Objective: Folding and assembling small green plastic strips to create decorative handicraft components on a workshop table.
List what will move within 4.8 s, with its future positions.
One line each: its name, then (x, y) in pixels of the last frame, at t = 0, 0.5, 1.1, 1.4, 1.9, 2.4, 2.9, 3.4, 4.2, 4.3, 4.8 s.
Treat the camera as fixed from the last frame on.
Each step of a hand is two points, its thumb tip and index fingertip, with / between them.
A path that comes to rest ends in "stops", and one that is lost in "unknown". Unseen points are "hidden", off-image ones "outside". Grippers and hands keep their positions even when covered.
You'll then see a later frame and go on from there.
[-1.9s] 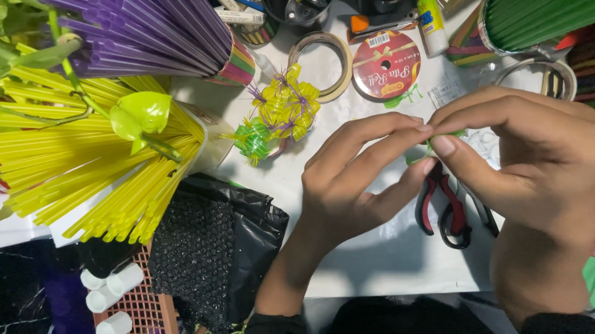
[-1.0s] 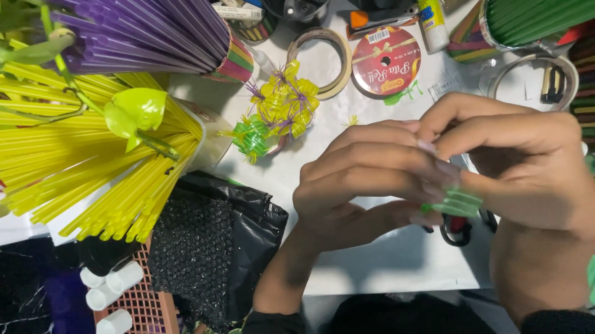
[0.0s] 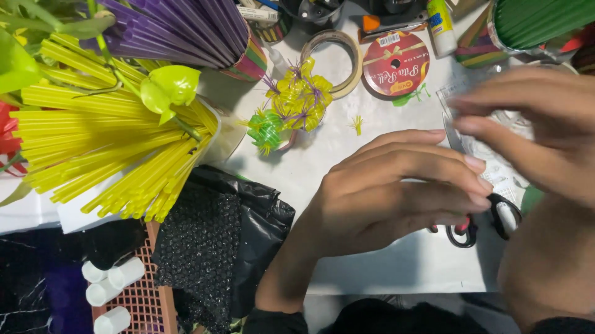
small green plastic straw flower: (451, 217) (449, 208) (451, 206) (452, 194) (454, 174) hidden hidden hidden hidden hidden hidden
thin metal needle: hidden (484, 211) (482, 208) (472, 190) (470, 178) (468, 191) (467, 205) (473, 215) (451, 201) (449, 205) (451, 209)
left hand: (460, 217)/(481, 203) (450, 215)/(456, 188) (454, 215)/(461, 187) (444, 194)/(462, 181) (441, 178)/(454, 159) (448, 195)/(453, 181) (464, 199)/(471, 186) (438, 213)/(458, 185) (420, 202)/(437, 175) (425, 202)/(441, 176) (425, 203)/(441, 177)
right hand: (460, 123)/(457, 96) (547, 256)/(521, 217) (503, 282)/(527, 223) (524, 203)/(506, 198) (529, 198)/(508, 182) (528, 222)/(500, 193) (525, 242)/(484, 201) (571, 231)/(495, 205) (510, 191)/(467, 197) (491, 224)/(476, 198) (527, 228)/(469, 215)

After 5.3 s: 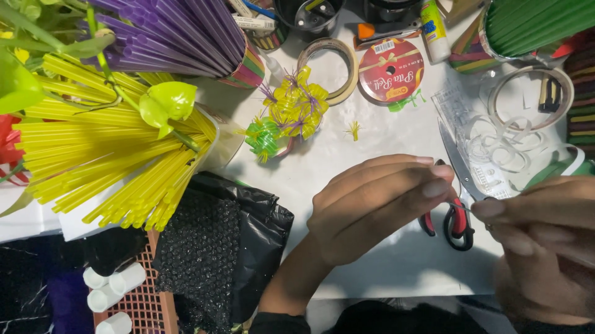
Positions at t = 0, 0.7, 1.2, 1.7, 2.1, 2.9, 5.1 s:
thin metal needle: (445, 206) (440, 199) (461, 194) hidden hidden hidden hidden
left hand: (424, 202)/(439, 180) (425, 194)/(438, 171) (432, 200)/(444, 175) (435, 188)/(442, 169) (431, 191)/(438, 164) (438, 194)/(458, 175) (462, 209)/(480, 186)
right hand: (517, 241)/(479, 204) (478, 220)/(451, 199) (492, 205)/(513, 174) (475, 195)/(490, 196) (467, 194)/(450, 171) (459, 209)/(456, 185) unknown

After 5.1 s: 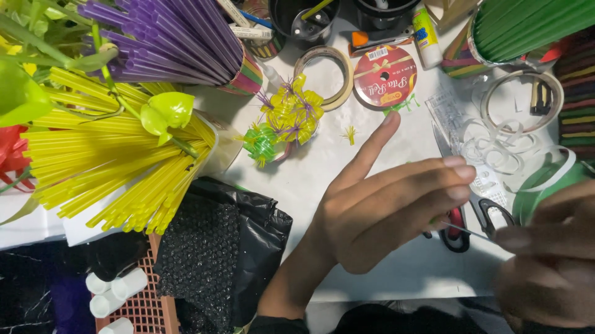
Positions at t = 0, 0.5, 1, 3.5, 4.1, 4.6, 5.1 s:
thin metal needle: hidden (459, 238) (461, 240) (448, 274) (443, 266) (434, 244) hidden
left hand: (448, 210)/(462, 187) (446, 211)/(468, 191) (452, 209)/(468, 191) (455, 243)/(459, 221) (465, 226)/(465, 211) (445, 212)/(457, 190) (441, 203)/(461, 194)

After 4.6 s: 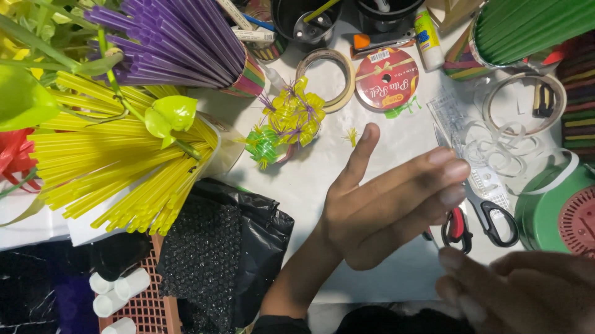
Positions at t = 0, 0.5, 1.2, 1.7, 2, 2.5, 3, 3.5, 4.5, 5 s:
small green plastic straw flower: hidden hidden (383, 165) (404, 181) (406, 180) (408, 177) (408, 155) (404, 150) stops
thin metal needle: (434, 242) hidden hidden hidden hidden hidden (391, 182) stops
left hand: (445, 210)/(456, 188) (441, 201)/(461, 192) (364, 160)/(392, 139) (387, 168)/(426, 153) (393, 168)/(431, 153) (391, 165)/(428, 140) (438, 189)/(391, 136) (399, 166)/(400, 158) (391, 155)/(390, 154) (387, 152)/(385, 147)
right hand: (451, 281)/(448, 256) outside (387, 173)/(387, 165) (428, 182)/(425, 166) (430, 180)/(414, 174) (422, 165)/(420, 160) (425, 146)/(427, 141) (425, 146)/(423, 144) (424, 139)/(422, 135) (419, 135)/(418, 121)

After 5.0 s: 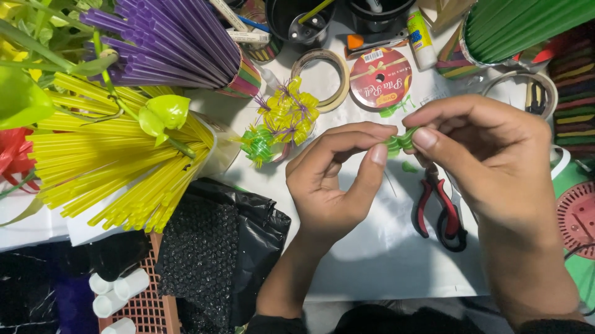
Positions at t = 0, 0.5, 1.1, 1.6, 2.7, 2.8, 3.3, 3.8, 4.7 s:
small green plastic straw flower: (400, 144) (401, 141) (402, 145) (396, 137) (389, 129) (388, 128) (382, 170) (384, 182) (384, 182)
green plastic petal strip: (388, 112) (388, 112) (388, 112) (388, 112) (384, 113) (392, 109) (466, 123) (456, 181) (446, 180)
left hand: (381, 149)/(378, 144) (384, 150)/(393, 129) (406, 157)/(400, 151) (378, 153)/(396, 143) (367, 144)/(381, 139) (372, 142)/(379, 136) (372, 179)/(371, 179) (427, 187)/(412, 172) (431, 188)/(430, 164)
right hand: (413, 133)/(412, 119) (411, 132)/(408, 122) (416, 135)/(416, 128) (413, 125)/(411, 119) (417, 114)/(398, 111) (410, 109)/(404, 108) (449, 123)/(457, 109) (437, 165)/(440, 154) (442, 197)/(441, 175)

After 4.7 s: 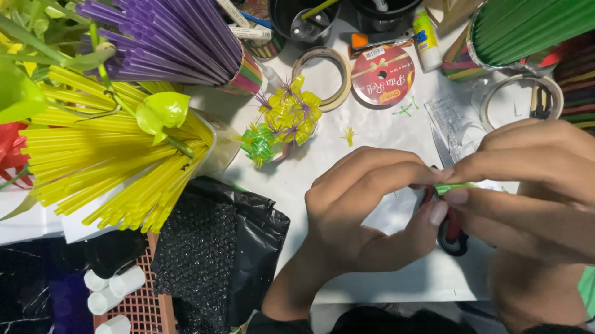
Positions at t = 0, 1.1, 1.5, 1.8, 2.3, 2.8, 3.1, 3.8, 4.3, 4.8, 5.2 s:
small green plastic straw flower: (386, 186) (386, 186) (386, 186) (386, 186) (386, 186) (386, 186) (386, 186) (386, 186) (377, 180) (418, 243) (434, 260)
green plastic petal strip: (454, 188) (451, 190) (458, 187) (468, 176) (457, 172) (472, 173) (472, 171) (485, 155) (496, 153) (504, 181) hidden
left hand: (436, 195)/(437, 171) (424, 182)/(425, 183) (434, 184)/(435, 182) (439, 181)/(432, 175) (422, 176)/(425, 171) (429, 176)/(436, 169) (432, 171)/(434, 167) (411, 165)/(427, 155) (365, 183)/(373, 172) (406, 243)/(399, 230) (416, 259)/(409, 241)
right hand: (446, 204)/(446, 181) (443, 194)/(447, 180) (459, 197)/(457, 172) (448, 167)/(452, 162) (436, 171)/(445, 159) (450, 169)/(452, 162) (446, 162)/(450, 161) (458, 150)/(465, 147) (466, 141)/(474, 144) (478, 179)/(476, 174) (475, 263)/(452, 253)

